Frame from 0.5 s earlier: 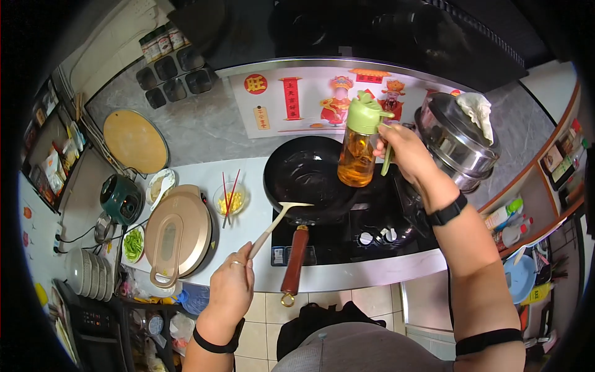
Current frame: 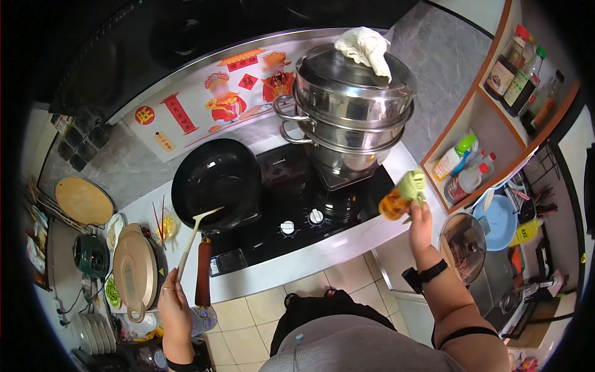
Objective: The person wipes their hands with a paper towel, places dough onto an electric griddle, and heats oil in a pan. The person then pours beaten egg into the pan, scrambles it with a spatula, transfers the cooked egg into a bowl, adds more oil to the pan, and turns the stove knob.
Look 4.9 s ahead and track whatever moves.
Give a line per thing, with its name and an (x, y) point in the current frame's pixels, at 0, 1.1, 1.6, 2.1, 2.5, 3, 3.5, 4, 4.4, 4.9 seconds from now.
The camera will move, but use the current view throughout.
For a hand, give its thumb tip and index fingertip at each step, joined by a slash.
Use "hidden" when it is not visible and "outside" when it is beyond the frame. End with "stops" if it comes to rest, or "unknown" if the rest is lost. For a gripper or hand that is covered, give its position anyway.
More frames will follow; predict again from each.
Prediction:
oil bottle with green lid: (403, 196) (433, 191) stops
cream spatula: (192, 237) (201, 226) (206, 219) (208, 204) stops
left hand: (176, 283)/(172, 271) (184, 269)/(181, 259) (184, 266)/(180, 255) (183, 310)/(169, 295) (208, 336)/(197, 325) unknown
right hand: (414, 202)/(408, 204) (443, 197)/(447, 200) (297, 235)/(302, 232) (291, 226)/(292, 226) stops

